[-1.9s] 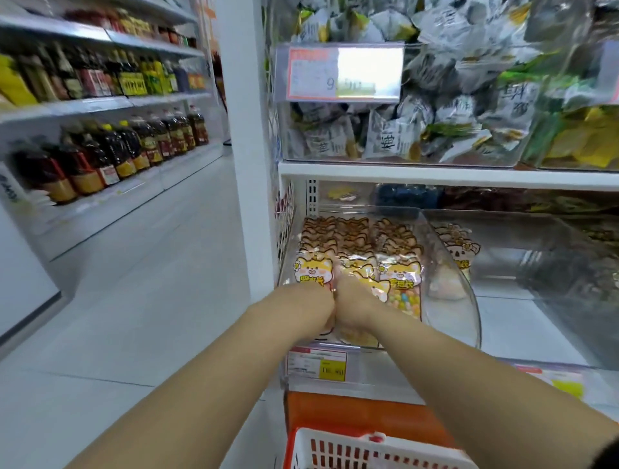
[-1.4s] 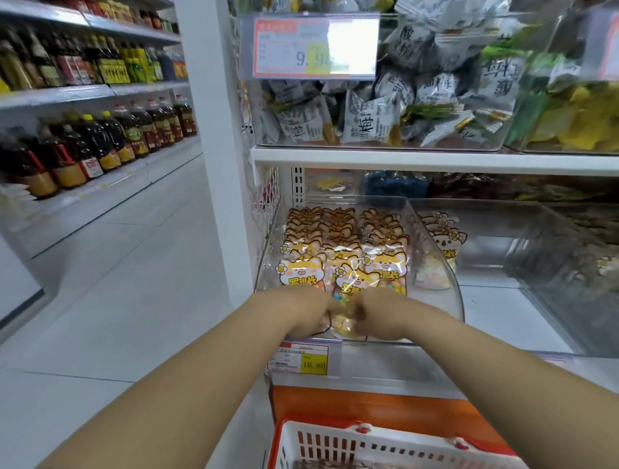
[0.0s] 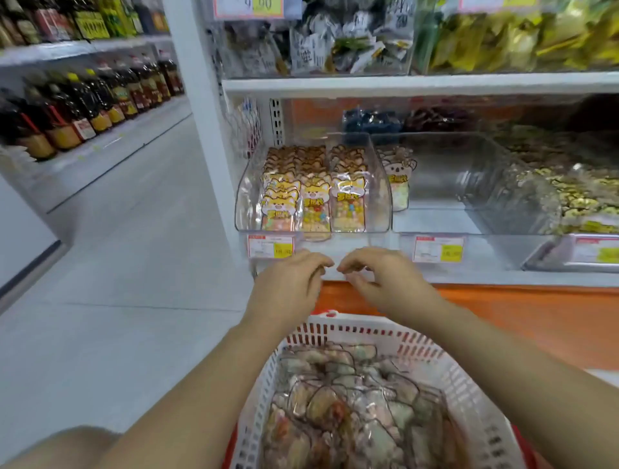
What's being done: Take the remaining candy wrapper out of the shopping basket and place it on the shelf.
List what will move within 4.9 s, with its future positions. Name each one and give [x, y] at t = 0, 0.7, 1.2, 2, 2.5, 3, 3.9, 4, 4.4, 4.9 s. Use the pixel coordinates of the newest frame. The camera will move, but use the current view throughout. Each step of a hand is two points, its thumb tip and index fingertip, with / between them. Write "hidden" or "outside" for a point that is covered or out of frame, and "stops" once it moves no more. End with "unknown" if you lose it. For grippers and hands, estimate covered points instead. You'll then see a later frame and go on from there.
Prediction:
bunch of koala candy packets: hidden [402, 394] [396, 393] [390, 382] [415, 316] [391, 308] [399, 311] [400, 317] [418, 301] [482, 192]
left hand: [318, 270]/[334, 259] [299, 436]/[302, 435] [303, 436]/[313, 437] [295, 437]/[304, 431] [363, 285]/[428, 340] [380, 323]/[392, 323] [379, 328]/[375, 318] [382, 333]/[371, 317] [414, 337]/[393, 301] [492, 188]/[452, 158]
right hand: [348, 278]/[338, 274] [365, 443]/[356, 411] [379, 418]/[385, 387] [388, 392]/[394, 348] [442, 341]/[428, 301] [439, 332]/[431, 280] [434, 313]/[421, 298] [429, 320]/[416, 310] [402, 359]/[415, 297] [467, 234]/[493, 168]

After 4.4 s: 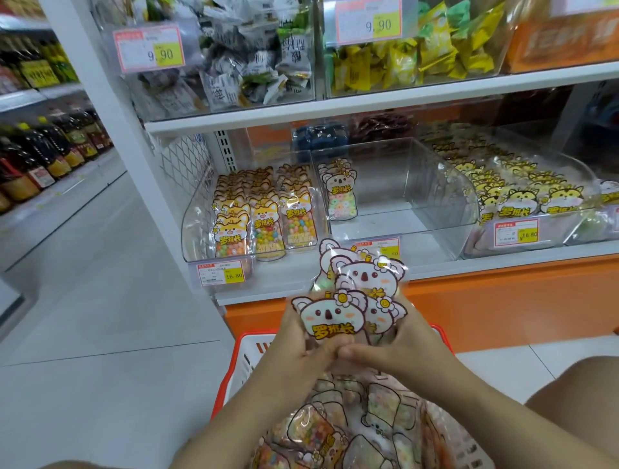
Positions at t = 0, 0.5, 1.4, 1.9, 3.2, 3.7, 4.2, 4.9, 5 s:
bunch of koala candy packets: [348, 308] [390, 198] [387, 218] [383, 216] [386, 211] [389, 215] [390, 214] [395, 203] [397, 197]
left hand: [351, 341]/[332, 310] [392, 197]/[365, 172] [372, 244]/[364, 209] [372, 242]/[375, 215] [380, 240]/[387, 200] [379, 241]/[385, 194] [382, 245]/[382, 189] [390, 209]/[389, 176] [391, 206]/[391, 175]
right hand: [340, 365]/[351, 303] [383, 239]/[399, 177] [401, 245]/[393, 214] [396, 254]/[386, 227] [412, 198]/[398, 183] [402, 220]/[394, 215] [401, 236]/[388, 207] [395, 217]/[407, 196] [391, 213]/[409, 196]

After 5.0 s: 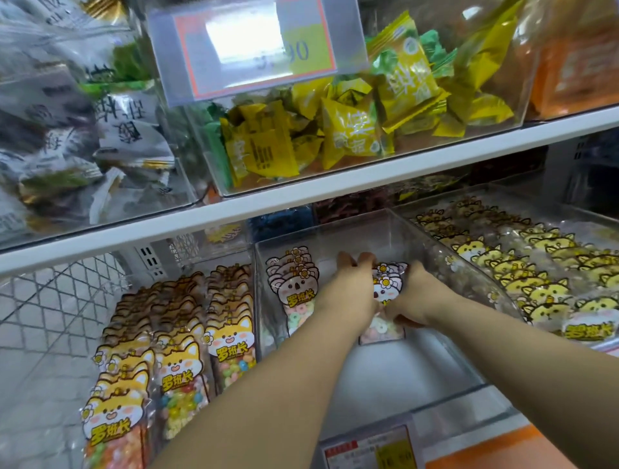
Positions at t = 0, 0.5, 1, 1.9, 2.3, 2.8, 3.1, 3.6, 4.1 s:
bunch of koala candy packets: [385, 302] [367, 284] [348, 280] [342, 284] stops
left hand: [379, 310]/[371, 263] [361, 286]/[349, 232] [296, 300]/[296, 247] [296, 301]/[300, 243] [289, 301]/[293, 248] [294, 300]/[297, 241] [297, 303]/[301, 245] outside/[341, 366] outside
right hand: [381, 320]/[400, 286] [364, 326]/[386, 254] [345, 312]/[354, 265] [340, 302]/[347, 266] [347, 302]/[341, 253] [349, 313]/[354, 267] [357, 309]/[375, 257] outside/[371, 415] outside

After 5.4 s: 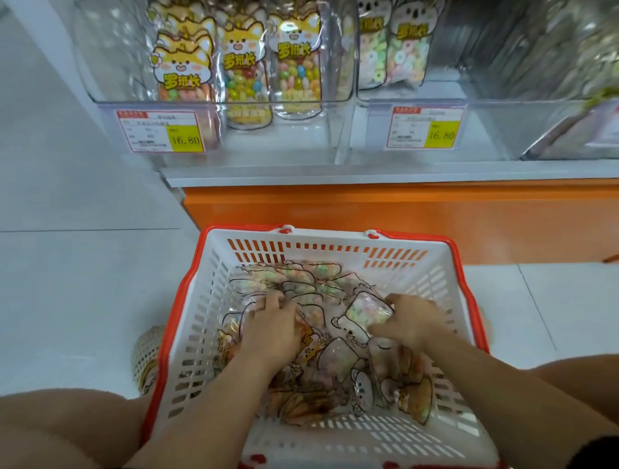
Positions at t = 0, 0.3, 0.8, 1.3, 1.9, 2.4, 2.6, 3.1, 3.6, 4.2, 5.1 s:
bunch of koala candy packets: [364, 316] [385, 276] [390, 289] [387, 278] [378, 256] [399, 217] [403, 216] [449, 221] outside [487, 50] [492, 42]
left hand: [300, 328]/[296, 317] [344, 257]/[366, 301] [329, 211]/[390, 237] [329, 237]/[363, 249] [356, 271]/[334, 232] [329, 224]/[321, 195] [330, 223]/[307, 186] [442, 231]/[377, 148] [536, 37]/outside [466, 76]/[446, 38] [474, 97]/outside
right hand: [369, 328]/[385, 309] [375, 295]/[398, 256] [409, 300]/[397, 223] [398, 268]/[393, 263] [412, 249]/[384, 239] [438, 222]/[413, 217] [449, 223]/[417, 210] [419, 224]/[399, 188] [549, 13]/outside [481, 64]/[503, 21] [486, 68]/[515, 16]

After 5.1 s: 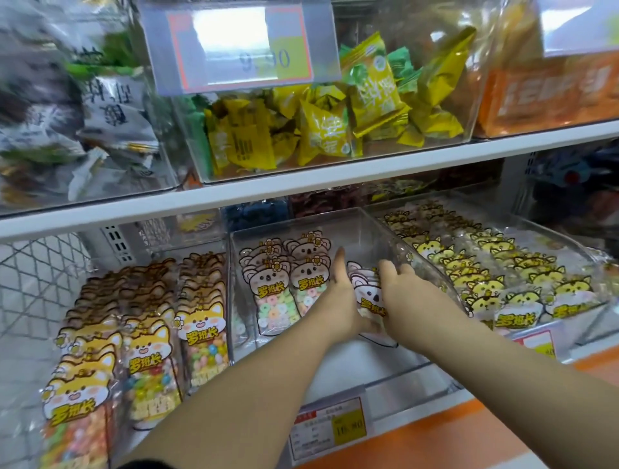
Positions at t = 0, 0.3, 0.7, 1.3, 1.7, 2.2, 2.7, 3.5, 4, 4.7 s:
bunch of koala candy packets: [310, 276] [310, 276] [310, 276] [310, 276] [310, 276] [310, 276] [310, 276] [315, 273] [323, 280] [323, 280]
bunch of koala candy packets: [370, 300] [358, 280] [345, 268] [355, 261] [347, 256] [351, 251] [351, 251] [351, 251] [352, 269] [346, 265]
left hand: [383, 324]/[336, 249] [364, 309]/[340, 237] [339, 309]/[340, 285] [315, 343]/[308, 326] [317, 340]/[314, 319] [328, 338]/[317, 319] [327, 349]/[322, 315] [297, 316]/[298, 311] [306, 281]/[306, 242] [301, 283]/[302, 246]
right hand: [379, 309]/[383, 267] [366, 291]/[369, 251] [363, 266]/[365, 245] [368, 292]/[354, 277] [362, 276]/[344, 263] [321, 294]/[332, 275] [310, 291]/[321, 286] [313, 296]/[333, 264] [360, 267]/[347, 232] [363, 267]/[345, 235]

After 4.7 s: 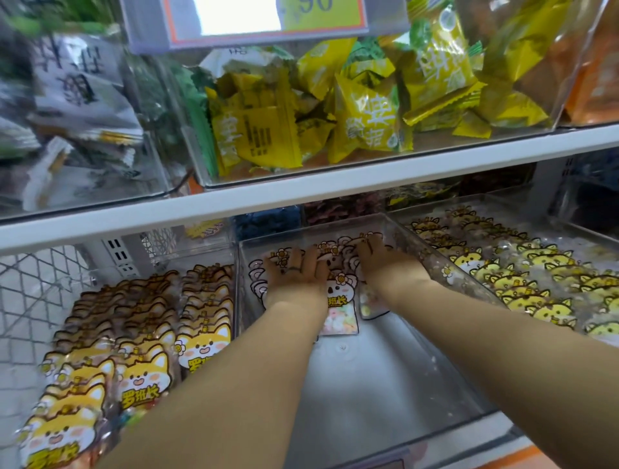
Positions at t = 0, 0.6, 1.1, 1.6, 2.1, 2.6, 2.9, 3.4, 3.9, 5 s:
bunch of koala candy packets: [339, 295] [328, 297] [328, 293] [334, 297] [339, 294] [337, 301] [338, 304] [339, 303] [346, 305] [347, 309]
bunch of koala candy packets: [370, 280] [380, 252] stops
left hand: [316, 298]/[317, 256] [295, 308]/[302, 256] [286, 290]/[290, 245] [285, 290]/[294, 261] [282, 286]/[283, 253] [305, 254]/[314, 241] [301, 255]/[313, 256] [295, 251]/[305, 248] [305, 265]/[309, 265] [310, 273]/[303, 269]
right hand: [385, 280]/[365, 244] [340, 305]/[324, 267] [350, 296]/[340, 256] [323, 273]/[343, 286] [359, 258]/[358, 272] [340, 268]/[336, 268] [339, 265]/[336, 266] [344, 262]/[340, 267] [344, 290]/[351, 266] [368, 291]/[361, 283]

